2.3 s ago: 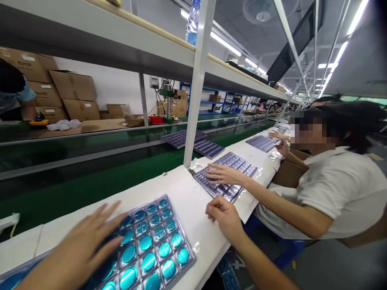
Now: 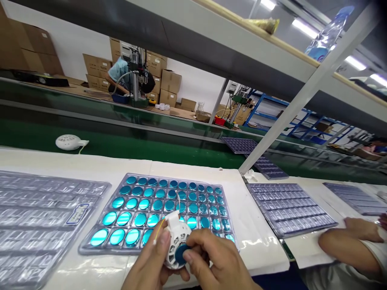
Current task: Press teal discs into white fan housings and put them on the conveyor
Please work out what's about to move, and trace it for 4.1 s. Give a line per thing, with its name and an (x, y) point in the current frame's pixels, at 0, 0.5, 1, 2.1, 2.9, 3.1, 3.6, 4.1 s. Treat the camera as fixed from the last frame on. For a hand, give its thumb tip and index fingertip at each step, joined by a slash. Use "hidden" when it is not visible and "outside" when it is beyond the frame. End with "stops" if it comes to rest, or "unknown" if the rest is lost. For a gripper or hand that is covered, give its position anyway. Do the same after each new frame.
white fan housing: (177, 244) (180, 256) (181, 220) (139, 142) (139, 142) (139, 142) (139, 142) hidden
teal disc: (182, 254) (181, 268) (177, 220) hidden hidden hidden hidden hidden
right hand: (185, 254)/(183, 256) (186, 271)/(177, 228) (221, 228)/(204, 210) (224, 201)/(222, 202) (222, 202)/(216, 190) (224, 205)/(214, 193) (221, 208)/(214, 196) (211, 203)/(211, 189)

